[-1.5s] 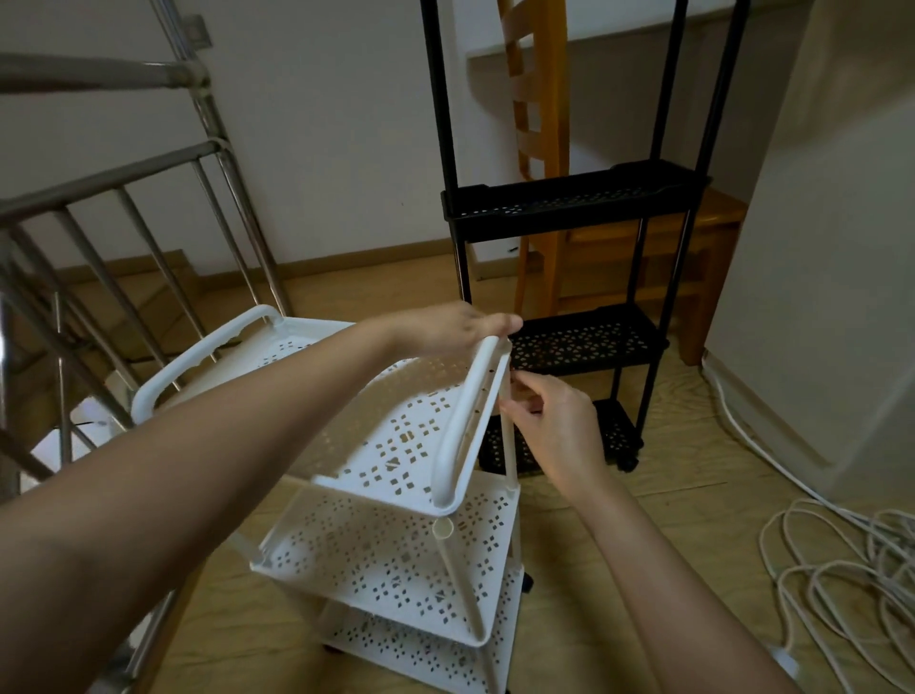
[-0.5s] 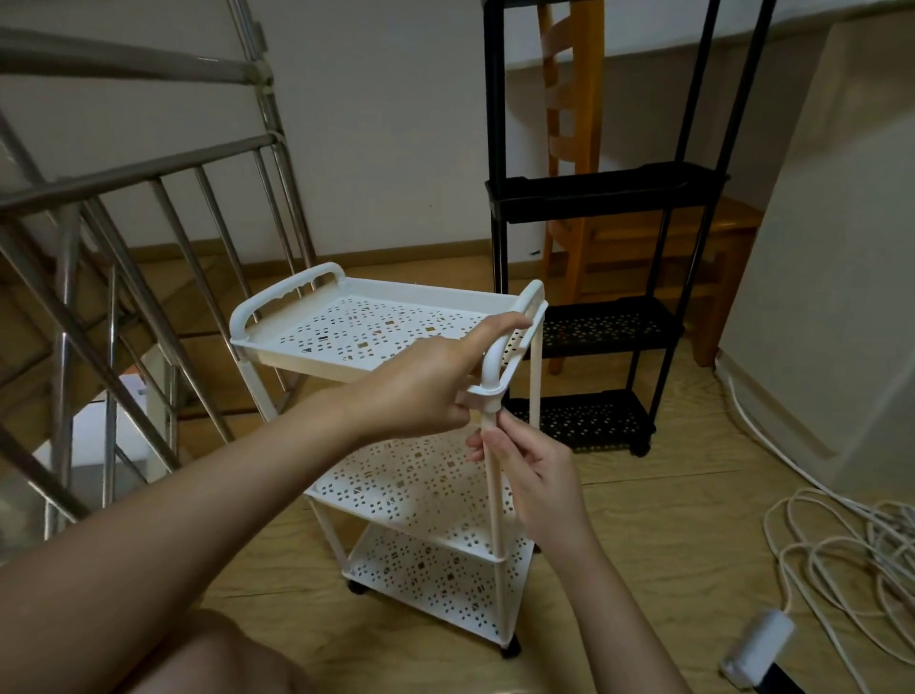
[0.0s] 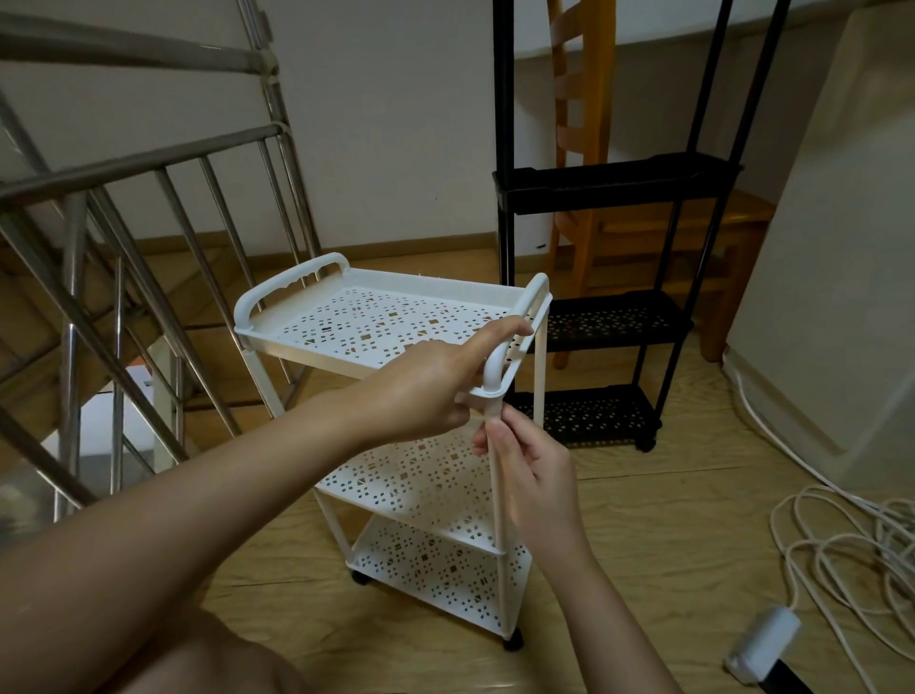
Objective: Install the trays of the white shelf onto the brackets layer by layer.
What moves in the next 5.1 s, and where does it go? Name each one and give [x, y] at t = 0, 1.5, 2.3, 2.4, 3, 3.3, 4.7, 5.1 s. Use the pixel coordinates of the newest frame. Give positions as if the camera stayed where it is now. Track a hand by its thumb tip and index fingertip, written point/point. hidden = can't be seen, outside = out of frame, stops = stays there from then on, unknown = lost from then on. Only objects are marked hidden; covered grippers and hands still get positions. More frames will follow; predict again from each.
white three-tier plastic cart: [417, 455] [450, 418] [429, 433] [421, 426] [447, 417] [449, 411] hidden hidden
left hand: [478, 402]/[531, 316] [328, 386]/[348, 379] [301, 344]/[360, 368] [293, 347]/[348, 370] [292, 335]/[340, 346] [298, 342]/[339, 344] unknown
right hand: [491, 420]/[470, 420] [348, 364]/[329, 343] [392, 351]/[378, 317] [541, 300]/[550, 268] [594, 311]/[565, 331] [597, 320]/[575, 337] unknown

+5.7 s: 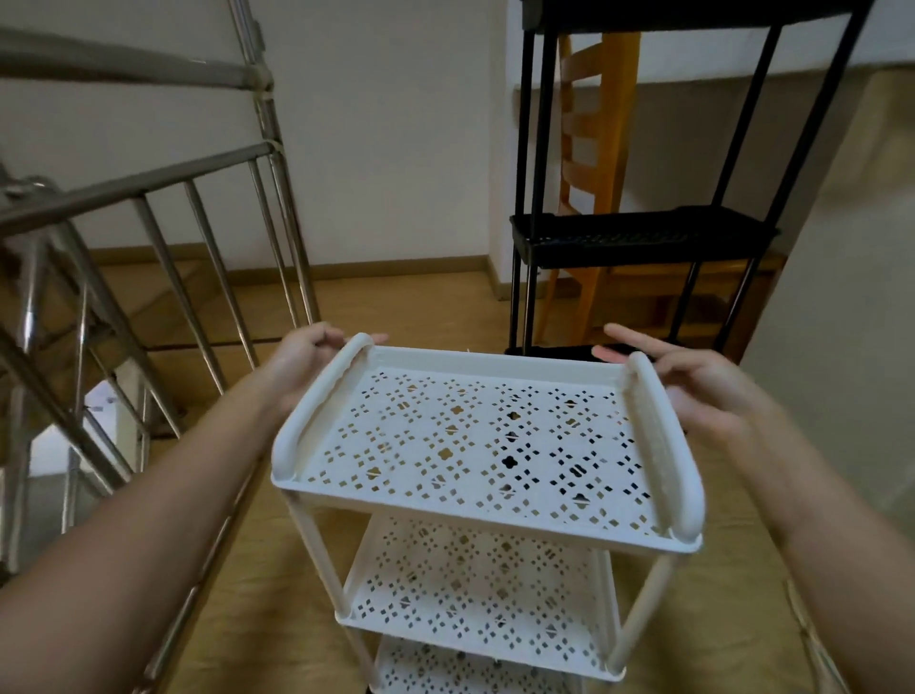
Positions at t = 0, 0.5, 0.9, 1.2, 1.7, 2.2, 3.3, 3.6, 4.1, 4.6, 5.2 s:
white three-tier plastic cart: [483, 522] [491, 527] [502, 538] [484, 548] [411, 522] [360, 385] [321, 232] [297, 158] [247, 69] [344, 45] [370, 56]
tall black tiered rack: [643, 240] [643, 240] [643, 240] [643, 240] [643, 240] [643, 240] [651, 159] [627, 115] [536, 117] [521, 90] [475, 94]
left hand: [356, 331]/[383, 344] [387, 359]/[387, 369] [378, 372]/[362, 377] [329, 399]/[327, 381] [257, 397]/[251, 400] [270, 320]/[262, 334] [327, 250]/[312, 266] [289, 155]/[293, 208] [247, 91]/[245, 97] [353, 49]/[345, 65] [370, 67]/[367, 69]
right hand: [628, 376]/[592, 341] [623, 357]/[608, 347] [603, 353]/[615, 366] [617, 394]/[623, 368] [538, 380]/[536, 323] [453, 319]/[466, 347] outside outside outside [605, 23]/[578, 25] [495, 64]/[481, 71]

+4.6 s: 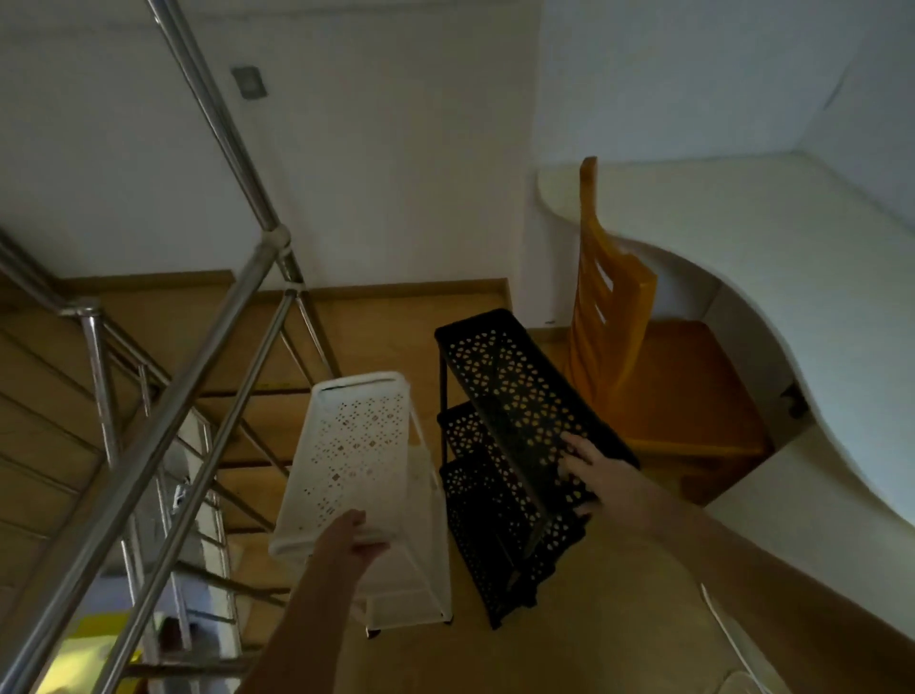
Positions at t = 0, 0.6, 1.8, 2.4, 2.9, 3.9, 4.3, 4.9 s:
white three-tier plastic cart: [365, 494] [383, 312] [362, 208] [355, 204] [364, 207] [377, 220] [381, 224] [387, 220]
tall black tiered rack: [515, 451] [483, 287] [448, 176] [453, 162] [460, 166] [468, 191] stops
left hand: [372, 523]/[367, 522] [383, 337]/[381, 337] [361, 216]/[358, 225] stops
right hand: [577, 509]/[559, 478] [503, 310]/[490, 299] [444, 168]/[447, 165] [466, 140]/[464, 133] [479, 141]/[471, 134] [456, 220]/[454, 204] [453, 221]/[452, 201] [447, 218]/[447, 194]

